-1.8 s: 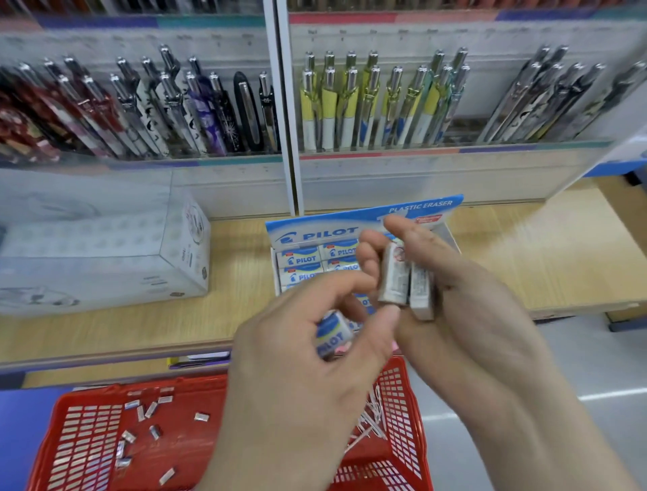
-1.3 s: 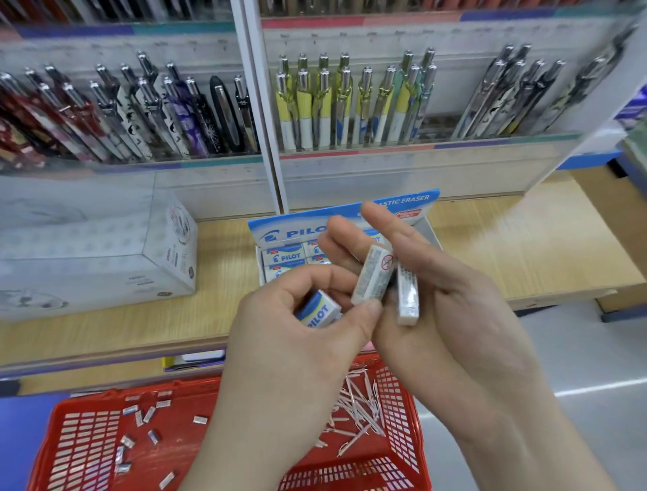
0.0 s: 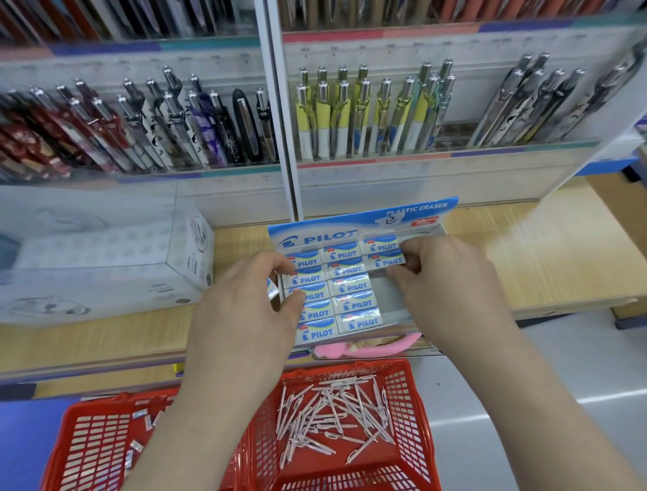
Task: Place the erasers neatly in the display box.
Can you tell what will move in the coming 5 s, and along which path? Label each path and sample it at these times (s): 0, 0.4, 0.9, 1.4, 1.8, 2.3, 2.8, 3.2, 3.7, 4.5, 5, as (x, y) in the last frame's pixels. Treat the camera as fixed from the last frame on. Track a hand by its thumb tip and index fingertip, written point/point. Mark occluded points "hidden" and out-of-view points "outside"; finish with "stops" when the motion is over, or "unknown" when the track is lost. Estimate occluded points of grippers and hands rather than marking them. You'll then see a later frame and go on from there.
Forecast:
blue and white Pilot eraser: (273, 290) (281, 273) (384, 287) (396, 278) (393, 280) (391, 271) stops
blue and white Pilot eraser: (447, 265) (447, 263) (454, 293) (463, 280) (446, 274) (453, 277) (462, 282) (436, 291) (420, 309) (398, 290) (307, 352)
Pilot eraser display box: (364, 273) (364, 273) (364, 273) (364, 273) (364, 273) (365, 271) (369, 271) (369, 271) (369, 271) (369, 270) (277, 322)
left hand: (302, 290)/(298, 269) (291, 283)/(314, 233) (384, 308)/(385, 271) (382, 259)/(386, 286) (306, 285)/(305, 259) (306, 287)/(299, 259) (331, 291)/(333, 271) (446, 289)/(434, 285) (378, 272)/(390, 306) (297, 293)/(288, 272) (91, 489)/(104, 482)
right hand: (390, 252)/(394, 253) (391, 239)/(394, 241) (384, 291)/(375, 269) (396, 280)/(392, 265) (401, 264)/(406, 260) (385, 270)/(392, 252) (434, 261)/(415, 226) (441, 277)/(408, 237) (399, 321)/(402, 289) (397, 293)/(396, 264) (186, 419)/(170, 414)

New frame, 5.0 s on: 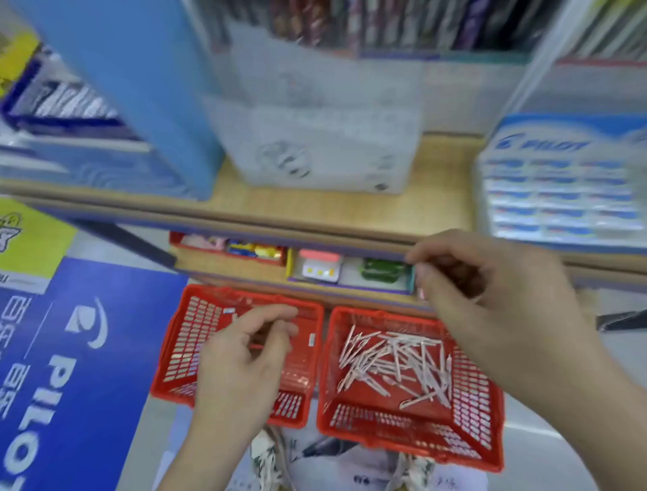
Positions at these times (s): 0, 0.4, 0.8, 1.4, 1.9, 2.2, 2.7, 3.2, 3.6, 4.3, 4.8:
blue and white Pilot eraser: (280, 338) (280, 338) (280, 338) (280, 338) (266, 344) (255, 343) (242, 342) (190, 346) (166, 337) (484, 320) outside
blue and white Pilot eraser: (311, 340) (311, 340) (311, 340) (292, 343) (276, 345) (257, 355) (249, 356) (221, 350) (202, 366) (550, 354) outside
blue and white Pilot eraser: (217, 354) (217, 354) (217, 354) (217, 354) (221, 353) (224, 352) (231, 351) (167, 354) (131, 354) (456, 368) (609, 192)
blue and white Pilot eraser: (242, 338) (242, 338) (242, 338) hidden hidden hidden (227, 355) (158, 350) (122, 341) (432, 323) hidden
blue and white Pilot eraser: (248, 376) (248, 376) hidden hidden hidden hidden hidden (153, 354) (115, 347) (402, 330) (588, 182)
left hand: (283, 321)/(303, 316) (164, 397)/(175, 390) (243, 373)/(243, 368) (245, 340)/(242, 333) (222, 352)/(225, 342) (220, 350)/(219, 346) (235, 349)/(238, 340) (180, 345)/(181, 338) (146, 353)/(153, 334) (491, 331)/(466, 312) (620, 193)/(641, 173)
right hand: (416, 273)/(403, 264) (251, 373)/(241, 367) (283, 355)/(293, 340) (270, 347)/(281, 334) (267, 350)/(268, 347) (252, 352)/(255, 348) (238, 352)/(240, 348) (192, 357)/(193, 348) (176, 324)/(171, 354) (474, 347)/(474, 307) outside

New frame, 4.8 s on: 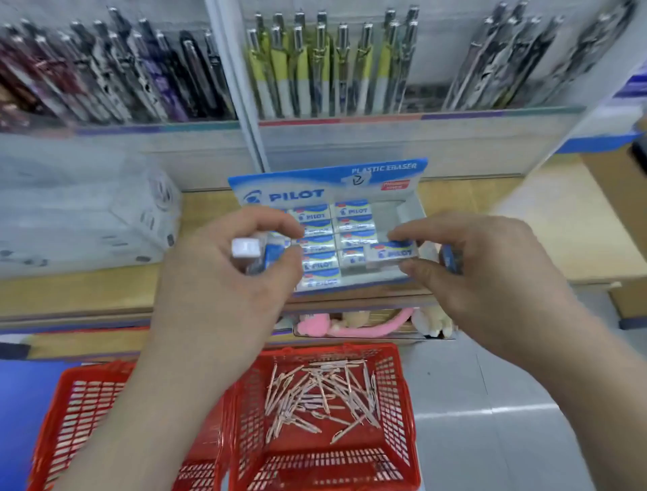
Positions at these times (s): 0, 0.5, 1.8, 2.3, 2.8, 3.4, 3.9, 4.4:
blue and white Pilot eraser: (390, 252) (365, 275) hidden (356, 276) stops
blue and white Pilot eraser: (450, 258) (419, 251) (411, 185) (398, 208) (394, 207) (395, 207) (381, 204) (380, 194)
blue and white Pilot eraser: (275, 253) hidden (369, 250) hidden hidden hidden hidden (347, 235)
blue and white Pilot eraser: (246, 250) (306, 249) (327, 221) hidden hidden hidden hidden (319, 196)
Pilot eraser display box: (335, 232) (335, 232) (335, 232) (335, 232) (335, 232) (335, 232) (319, 239) (317, 234)
left hand: (306, 246)/(310, 228) (339, 251)/(324, 233) (393, 188)/(410, 217) (353, 246)/(352, 251) (354, 226)/(349, 229) (371, 212)/(380, 186) (362, 222)/(381, 187) (378, 177)/(379, 183)
right hand: (399, 260)/(384, 233) (373, 264)/(363, 257) (403, 204)/(392, 192) (401, 211)/(405, 188) (397, 219)/(396, 191) (388, 215)/(386, 189) (391, 208)/(420, 205) (400, 183)/(422, 203)

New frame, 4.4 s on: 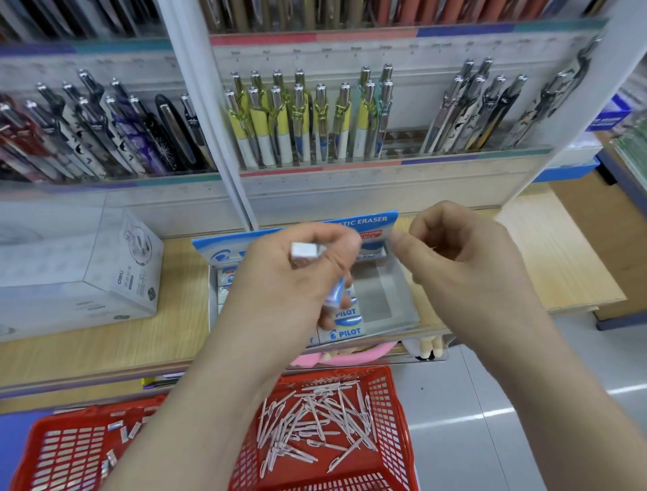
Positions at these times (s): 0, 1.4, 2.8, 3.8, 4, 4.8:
blue and white Pilot eraser: (336, 293) (370, 268) hidden (367, 266) stops
blue and white Pilot eraser: (305, 251) hidden (316, 285) hidden hidden (377, 317)
left hand: (363, 232)/(364, 234) (355, 264)/(357, 228) (359, 281)/(370, 263) (349, 294)/(349, 254) (348, 293)/(342, 239) (376, 326)/(386, 286)
right hand: (385, 231)/(407, 250) (380, 276)/(376, 255) (370, 306)/(363, 271) (382, 295)/(371, 278) (384, 299)/(375, 291) (380, 317)/(388, 307)

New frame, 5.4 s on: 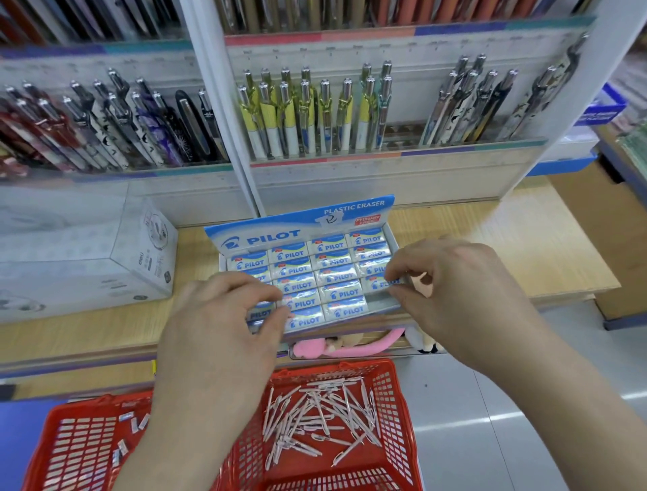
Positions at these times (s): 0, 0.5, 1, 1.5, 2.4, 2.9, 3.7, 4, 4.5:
blue and white Pilot eraser: (134, 425) (134, 425) (134, 425) (134, 425) (134, 425) (135, 426) outside outside outside
blue and white Pilot eraser: (144, 421) (144, 421) (144, 421) (144, 421) (144, 421) (171, 428) (97, 475) outside outside
blue and white Pilot eraser: (158, 410) (158, 410) (158, 410) (158, 410) (158, 410) (181, 443) (121, 469) outside outside
blue and white Pilot eraser: (122, 446) (122, 446) (122, 446) (122, 446) (118, 446) (103, 465) outside outside outside
blue and white Pilot eraser: (115, 458) (115, 458) (115, 458) (115, 458) hidden hidden outside hidden hidden
left hand: (285, 303)/(282, 295) (241, 295)/(235, 263) (84, 455)/(86, 447) outside (128, 455)/(124, 437) (133, 431)/(133, 417) (67, 485)/(66, 485) outside outside
right hand: (394, 292)/(387, 285) (388, 282)/(382, 283) (218, 408)/(204, 400) outside (153, 437)/(133, 421) (169, 436)/(162, 432) (88, 464)/(82, 477) outside outside

